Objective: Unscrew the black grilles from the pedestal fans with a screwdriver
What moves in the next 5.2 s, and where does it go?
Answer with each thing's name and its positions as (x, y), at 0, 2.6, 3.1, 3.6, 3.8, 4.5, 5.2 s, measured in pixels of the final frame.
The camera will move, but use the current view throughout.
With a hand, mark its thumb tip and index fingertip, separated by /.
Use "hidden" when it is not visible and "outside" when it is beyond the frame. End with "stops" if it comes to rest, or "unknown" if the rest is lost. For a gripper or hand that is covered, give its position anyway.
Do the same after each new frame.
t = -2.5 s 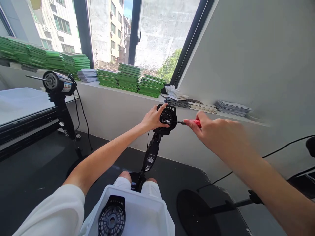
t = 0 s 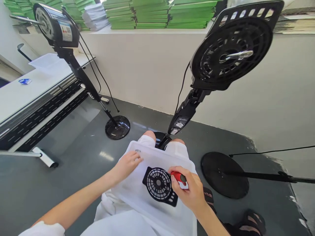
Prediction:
red-handled screwdriver: (179, 178) hidden hidden (273, 118) (267, 105) (260, 98) (258, 92)
small metal screw: hidden (223, 56) (222, 49) (223, 51) (222, 53) (222, 53) (224, 51)
left hand: (139, 165)/(142, 164) (226, 51)/(219, 58) (226, 47)/(220, 39) (225, 47)/(219, 52) (226, 46)/(221, 52) (224, 45)/(221, 54) (226, 43)/(222, 53)

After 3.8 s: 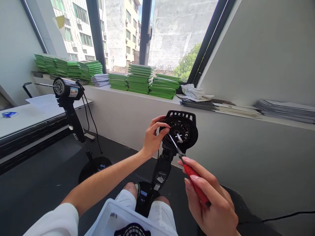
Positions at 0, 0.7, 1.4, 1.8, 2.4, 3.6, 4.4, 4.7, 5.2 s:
red-handled screwdriver: (192, 177) (188, 171) (186, 167) (187, 158) (177, 144) (180, 132) (183, 131) (182, 131) (183, 126)
left hand: (170, 127)/(170, 128) (169, 126)/(170, 128) (169, 126)/(170, 128) (169, 124)/(171, 127) (168, 131)/(170, 129) (167, 134)/(169, 128) (165, 130)/(170, 128) stops
right hand: (188, 175)/(185, 181) (184, 171)/(180, 174) (185, 170)/(181, 171) (180, 154)/(188, 153) (175, 143)/(190, 148) (168, 132)/(190, 133) (169, 130)/(195, 131) (168, 132)/(194, 130) (174, 130)/(195, 128)

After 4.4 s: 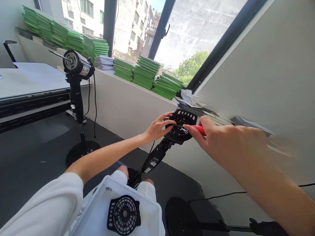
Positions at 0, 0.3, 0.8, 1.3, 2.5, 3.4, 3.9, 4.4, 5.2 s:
left hand: (173, 126)/(177, 125) (171, 126)/(176, 124) (172, 125)/(175, 124) (179, 118)/(179, 107) (177, 121)/(178, 110) (175, 127)/(177, 125) (178, 133)/(177, 121) (178, 132)/(178, 122) (171, 126)/(176, 123)
right hand: (189, 126)/(204, 130) (188, 128)/(203, 130) (190, 127)/(203, 128) (188, 129)/(192, 123) (193, 124)/(201, 125) (193, 127)/(201, 127) (195, 126)/(202, 126) (189, 128)/(194, 122) (195, 125)/(206, 132)

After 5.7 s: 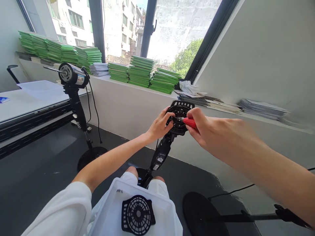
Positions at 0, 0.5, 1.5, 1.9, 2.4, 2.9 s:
red-handled screwdriver: (190, 123) (194, 119) (195, 115) (190, 121) (188, 122) (193, 207)
left hand: (172, 121)/(175, 116) (172, 122)/(175, 116) (174, 124)/(176, 117) (170, 122)/(174, 115) (169, 126)/(175, 115) (113, 197)/(118, 197)
right hand: (187, 124)/(192, 120) (189, 119)/(198, 116) (189, 114)/(204, 118) (191, 123)/(194, 124) (183, 119)/(195, 125) (189, 199)/(191, 209)

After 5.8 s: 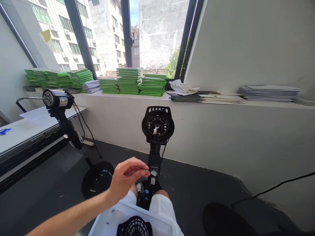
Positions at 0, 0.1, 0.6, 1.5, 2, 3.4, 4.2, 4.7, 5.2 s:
red-handled screwdriver: hidden hidden (161, 213) (207, 173) (169, 118) (172, 114) (189, 106) (166, 99) (151, 102)
small metal screw: (149, 171) (143, 189) (148, 199) (181, 153) hidden hidden hidden hidden hidden
left hand: (145, 169)/(144, 166) (141, 187)/(140, 181) (145, 193)/(148, 183) (138, 141)/(140, 132) (154, 109)/(158, 105) (158, 118)/(161, 115) stops

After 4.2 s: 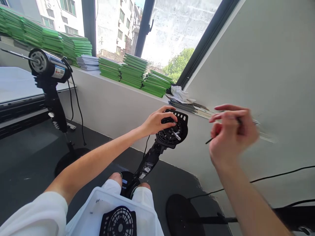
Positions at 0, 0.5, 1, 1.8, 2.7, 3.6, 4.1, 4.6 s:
red-handled screwdriver: (226, 128) (222, 120) (203, 118) (199, 135) (201, 126) (202, 120) (196, 118) (203, 119)
left hand: (175, 123)/(176, 122) (175, 123)/(176, 122) (175, 123)/(176, 122) (174, 123)/(175, 122) (172, 121)/(175, 120) (171, 121)/(173, 121) (170, 121)/(175, 120) (168, 121)/(175, 121)
right hand: (223, 112)/(215, 120) (233, 99)/(220, 121) (218, 113)/(200, 115) (203, 142)/(195, 142) (194, 123)/(205, 125) (194, 120)/(205, 120) (193, 120)/(200, 112) (191, 118)/(207, 116)

